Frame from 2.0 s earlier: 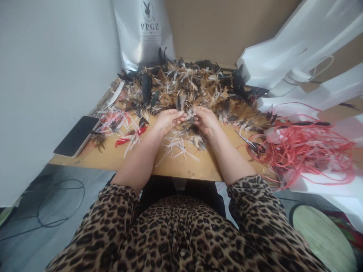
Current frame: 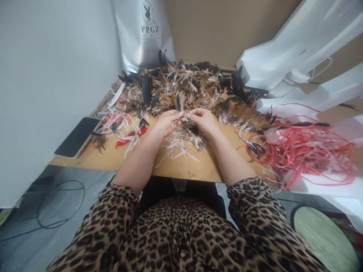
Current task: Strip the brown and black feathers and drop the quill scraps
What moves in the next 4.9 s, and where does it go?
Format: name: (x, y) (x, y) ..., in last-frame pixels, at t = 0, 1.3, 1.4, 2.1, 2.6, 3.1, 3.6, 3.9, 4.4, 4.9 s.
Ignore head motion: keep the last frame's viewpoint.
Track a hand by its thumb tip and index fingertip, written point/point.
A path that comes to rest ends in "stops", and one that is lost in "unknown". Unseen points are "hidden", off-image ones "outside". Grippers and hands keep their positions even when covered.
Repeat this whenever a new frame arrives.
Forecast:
bunch of brown and black feathers: (180, 103) (186, 105) (187, 105) (179, 102) (181, 104) (178, 100) (181, 103) (183, 104) (187, 107) (182, 102)
small brown feather: hidden hidden hidden (184, 127) (186, 125) (185, 117) (189, 116) hidden hidden hidden
left hand: (184, 113)/(181, 115) (188, 116)/(186, 118) (188, 116)/(186, 118) (181, 110)/(179, 113) (183, 114)/(182, 115) (176, 112)/(178, 108) (183, 114)/(182, 114) (185, 115)/(184, 116) (188, 118)/(186, 119) (184, 112)/(182, 115)
right hand: (187, 114)/(188, 116) (187, 112)/(190, 114) (187, 112)/(189, 114) (186, 125)/(185, 126) (186, 122)/(187, 123) (188, 118)/(184, 114) (189, 111)/(190, 112) (188, 114)/(189, 114) (189, 116)/(191, 117) (188, 119)/(188, 120)

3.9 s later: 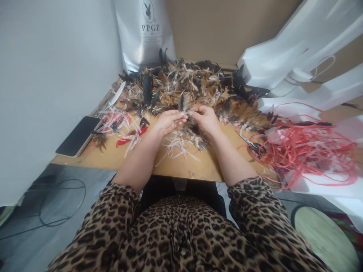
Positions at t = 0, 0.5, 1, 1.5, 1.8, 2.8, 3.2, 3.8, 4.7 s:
small brown feather: hidden hidden hidden (180, 126) (185, 122) (189, 122) (191, 116) hidden hidden
right hand: (189, 113)/(190, 113) (190, 115)/(191, 116) (188, 118)/(189, 119) (185, 128)/(184, 128) (189, 124)/(190, 125) (192, 126)/(192, 125) (193, 115)/(194, 115) (187, 108)/(190, 112) (188, 110)/(192, 114)

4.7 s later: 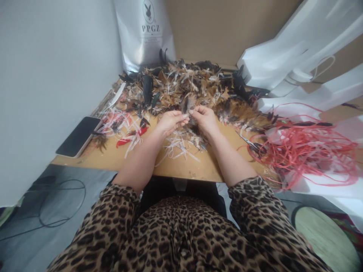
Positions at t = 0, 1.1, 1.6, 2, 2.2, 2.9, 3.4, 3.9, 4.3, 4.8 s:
bunch of brown and black feathers: (188, 105) (182, 103) (179, 101) (185, 104) (185, 104) (177, 99) (179, 101) (185, 106) (187, 107) (185, 105)
small brown feather: hidden (189, 128) (192, 113) hidden hidden hidden hidden hidden hidden hidden
small brown feather: hidden hidden hidden hidden hidden (187, 125) (190, 124) (193, 116) stops
left hand: (189, 115)/(187, 117) (185, 111)/(183, 114) (183, 111)/(182, 112) (186, 114)/(187, 115) (187, 114)/(186, 115) (180, 108)/(178, 111) (182, 109)/(180, 113) (186, 117)/(184, 118) (186, 119)/(185, 119) (184, 117)/(184, 116)
right hand: (189, 110)/(192, 114) (192, 134)/(194, 135) (194, 115)/(196, 115) (190, 110)/(191, 111) (188, 110)/(188, 111) (192, 125)/(190, 125) (194, 124)/(192, 124) (198, 118)/(197, 117) (198, 116)/(197, 114) (193, 114)/(193, 111)

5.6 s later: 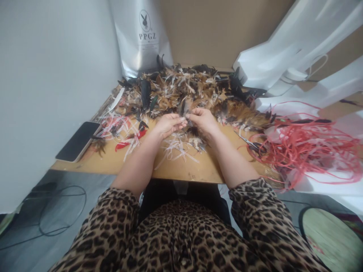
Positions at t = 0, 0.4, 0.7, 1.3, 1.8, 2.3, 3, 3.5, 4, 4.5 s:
bunch of brown and black feathers: (186, 108) (186, 108) (174, 103) (175, 103) (175, 104) (175, 104) (181, 106) (182, 106) (173, 101) (173, 101)
fluffy brown and white feather: hidden hidden hidden (190, 122) (193, 113) (190, 116) (189, 112) hidden hidden hidden
left hand: (185, 119)/(184, 120) (186, 119)/(184, 120) (178, 112)/(176, 115) (179, 112)/(177, 115) (180, 112)/(177, 115) (180, 113)/(179, 115) (184, 117)/(183, 117) (185, 118)/(186, 117) (177, 112)/(173, 113) (176, 111)/(172, 112)
right hand: (185, 115)/(190, 118) (185, 114)/(189, 116) (188, 125)/(187, 126) (192, 121)/(192, 121) (194, 113)/(197, 114) (193, 117)/(195, 112) (192, 110)/(194, 107) (189, 111)/(191, 109) (191, 108)/(194, 105) (196, 108)/(196, 104)

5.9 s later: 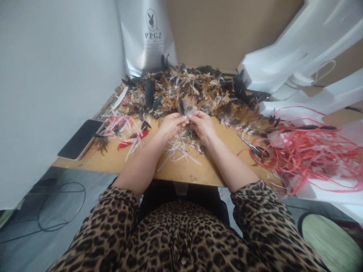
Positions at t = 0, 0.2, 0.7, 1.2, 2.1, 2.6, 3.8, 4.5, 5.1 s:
bunch of brown and black feathers: (187, 107) (188, 107) (188, 108) (187, 110) (193, 108) (183, 110) (193, 111) (178, 103) (179, 103)
small dark feather: hidden hidden hidden hidden hidden hidden hidden (190, 128) (188, 120)
left hand: (188, 117)/(186, 117) (190, 118)/(187, 117) (190, 119)/(188, 118) (190, 122)/(189, 122) (192, 123)/(191, 126) (188, 117)/(184, 119) (194, 125)/(193, 126) (183, 110)/(181, 114) (184, 112)/(182, 115)
right hand: (187, 115)/(191, 116) (189, 114)/(192, 115) (189, 114)/(191, 116) (188, 116)/(190, 117) (188, 117)/(191, 120) (187, 122)/(185, 114) (189, 118)/(192, 122) (192, 127)/(194, 129) (194, 120)/(189, 120)

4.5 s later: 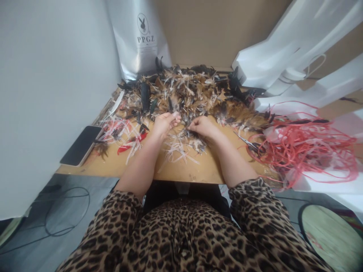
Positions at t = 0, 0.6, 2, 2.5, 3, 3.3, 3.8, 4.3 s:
bunch of brown and black feathers: (173, 105) (174, 106) (179, 109) (183, 109) (180, 110) stops
small dark feather: (187, 129) (184, 121) hidden hidden hidden hidden hidden hidden
small dark feather: hidden hidden hidden hidden hidden (188, 126) (190, 127) (190, 118)
left hand: (178, 112)/(177, 116) (179, 114)/(178, 117) (182, 118)/(182, 119) (186, 120)/(184, 123) (183, 117)/(182, 121) stops
right hand: (189, 128)/(191, 130) (190, 121)/(186, 121) (187, 116)/(190, 118) (186, 117)/(188, 119) (188, 129)/(191, 131) (191, 128)/(191, 129) (191, 126)/(192, 127) (197, 120)/(199, 119)

